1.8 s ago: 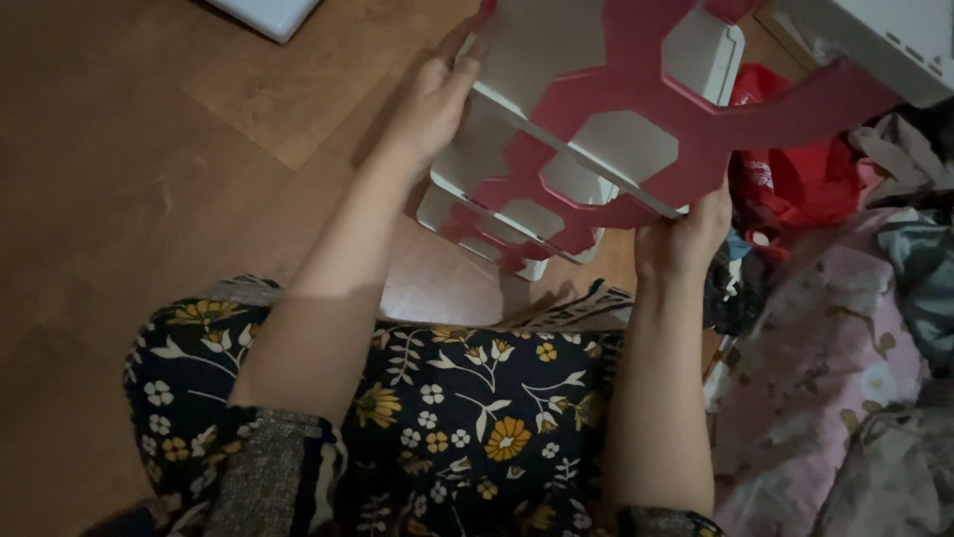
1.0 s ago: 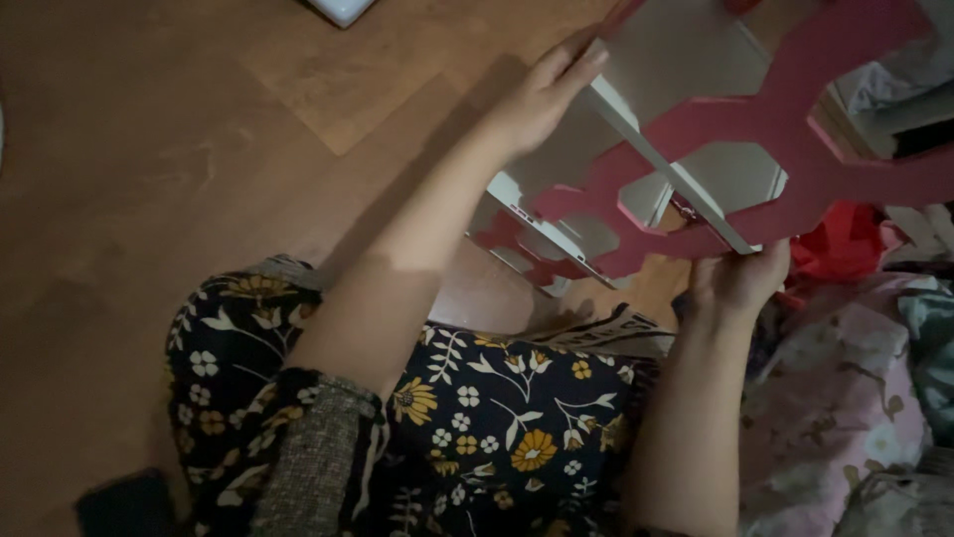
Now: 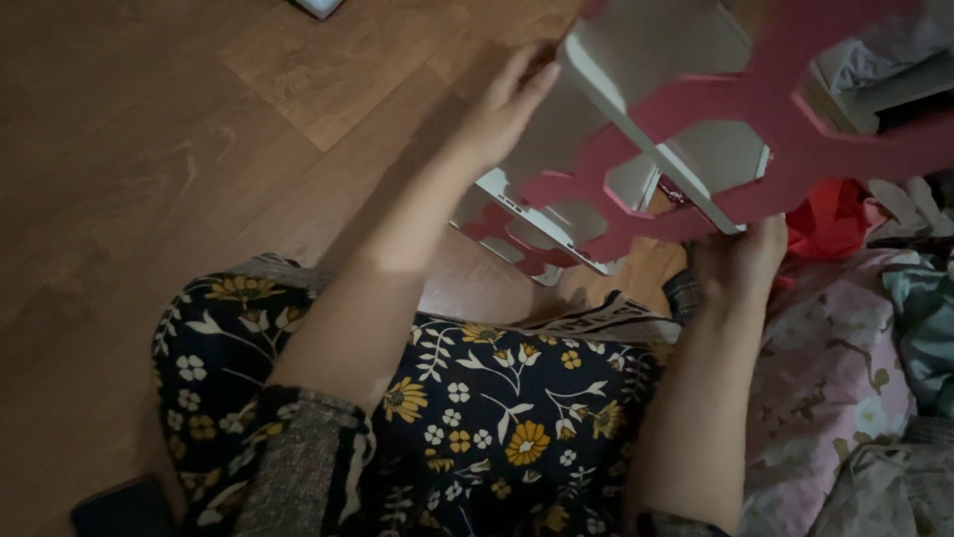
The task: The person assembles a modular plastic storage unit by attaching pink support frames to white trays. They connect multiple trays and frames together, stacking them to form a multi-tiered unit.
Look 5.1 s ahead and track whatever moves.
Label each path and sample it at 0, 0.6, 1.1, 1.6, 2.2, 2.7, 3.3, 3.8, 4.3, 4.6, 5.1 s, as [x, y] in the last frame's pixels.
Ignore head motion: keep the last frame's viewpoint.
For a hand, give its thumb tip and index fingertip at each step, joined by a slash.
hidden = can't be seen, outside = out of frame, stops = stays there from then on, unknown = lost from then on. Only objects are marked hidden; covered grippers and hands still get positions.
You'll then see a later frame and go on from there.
upper rack section with white trays and protruding pink legs: [738, 112] [721, 99] [699, 121] [706, 125] [740, 113] [753, 106] [716, 117] stops
left hand: [550, 74]/[545, 45] [522, 71]/[525, 37] [573, 131]/[559, 94] [604, 164]/[600, 133] [651, 193]/[669, 200] [540, 124]/[542, 117] [533, 104]/[551, 90] [508, 97]/[514, 94] [494, 163]/[479, 140] [488, 172]/[476, 147] [541, 157]/[544, 130]
right hand: [760, 181]/[750, 152] [827, 160]/[798, 119] [843, 91]/[801, 56] [863, 199]/[828, 146] [952, 192]/[909, 132] outside/[920, 78] [911, 145]/[876, 92] [908, 149]/[873, 95] [905, 148]/[870, 98] [903, 150]/[872, 99] [888, 156]/[859, 108]

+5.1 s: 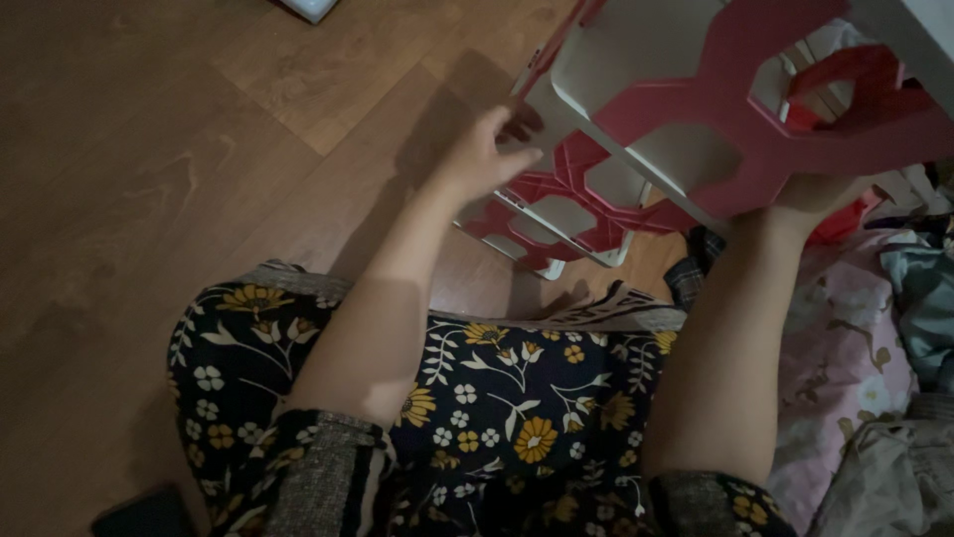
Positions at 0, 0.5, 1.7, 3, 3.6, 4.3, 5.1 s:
upper rack section with white trays and protruding pink legs: [708, 112] [707, 116] [635, 15] outside [365, 16] [302, 44] [280, 6]
two-tray white and pink rack base section: [537, 228] [537, 228] [537, 228] [680, 98] [846, 35] [651, 108] [686, 195]
left hand: [535, 154]/[537, 127] [563, 176]/[558, 149] [525, 91]/[512, 40] [432, 86]/[409, 74] [429, 156]/[428, 147] [406, 150]/[394, 134] [409, 132]/[395, 115]
right hand: [881, 142]/[852, 93] [877, 141]/[849, 93] [733, 138]/[745, 98] [649, 166]/[635, 169] [693, 139]/[711, 135] [545, 196]/[549, 179] [510, 241]/[506, 229]

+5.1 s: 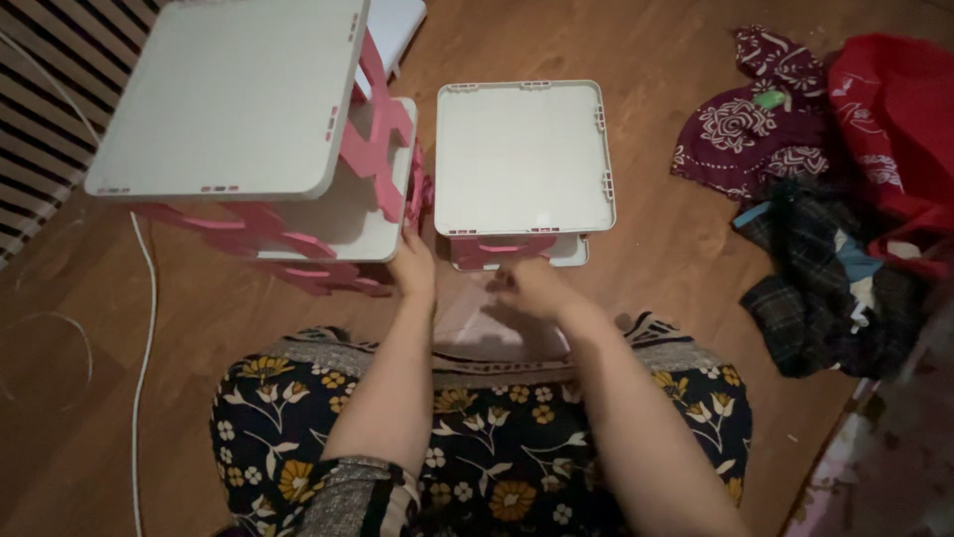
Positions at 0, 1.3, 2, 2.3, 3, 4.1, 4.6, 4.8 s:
upper rack section with white trays and protruding pink legs: [291, 172] [457, 101] [476, 117] [509, 118] [512, 128] [507, 73] [534, 82] [529, 87]
two-tray white and pink rack base section: [522, 179] [522, 179] [522, 179] [522, 179] [522, 179] [522, 179] [514, 244] [509, 244]
left hand: [408, 221]/[398, 210] [566, 186]/[569, 152] [424, 200]/[399, 160] [456, 203]/[434, 176] [464, 215]/[446, 201] [410, 211]/[403, 193] [374, 137]/[435, 133] [354, 98]/[418, 107]
right hand: [494, 297]/[497, 285] [537, 176]/[539, 168] [566, 168]/[557, 168] [595, 147]/[591, 149] [605, 132]/[604, 118] [620, 172]/[648, 159] [571, 216]/[576, 211] [573, 214]/[602, 198]

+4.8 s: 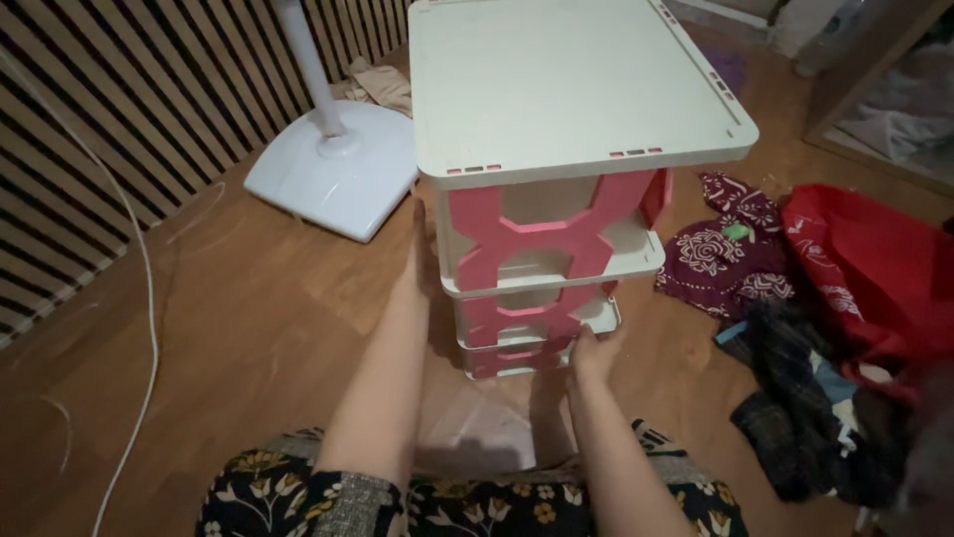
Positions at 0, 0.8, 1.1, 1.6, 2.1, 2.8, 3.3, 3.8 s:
upper rack section with white trays and protruding pink legs: [559, 209] [538, 209] [527, 201] [531, 199] [524, 214] [537, 215] [512, 188] [525, 187]
two-tray white and pink rack base section: [529, 346] [510, 328] [492, 317] [511, 314] [519, 319] [519, 321] [504, 310] [505, 314]
left hand: [409, 201]/[457, 213] [426, 239]/[433, 238] [396, 218]/[422, 226] [432, 274]/[441, 269] [442, 305]/[437, 283] [448, 295]/[447, 283] [429, 291]/[430, 285] [481, 452]/[468, 425]
right hand: [586, 322]/[614, 310] [643, 284]/[647, 283] [594, 310]/[575, 306] [620, 279]/[597, 265] [652, 282]/[626, 269] [628, 278]/[605, 271] [599, 290]/[569, 292] [513, 403]/[525, 404]

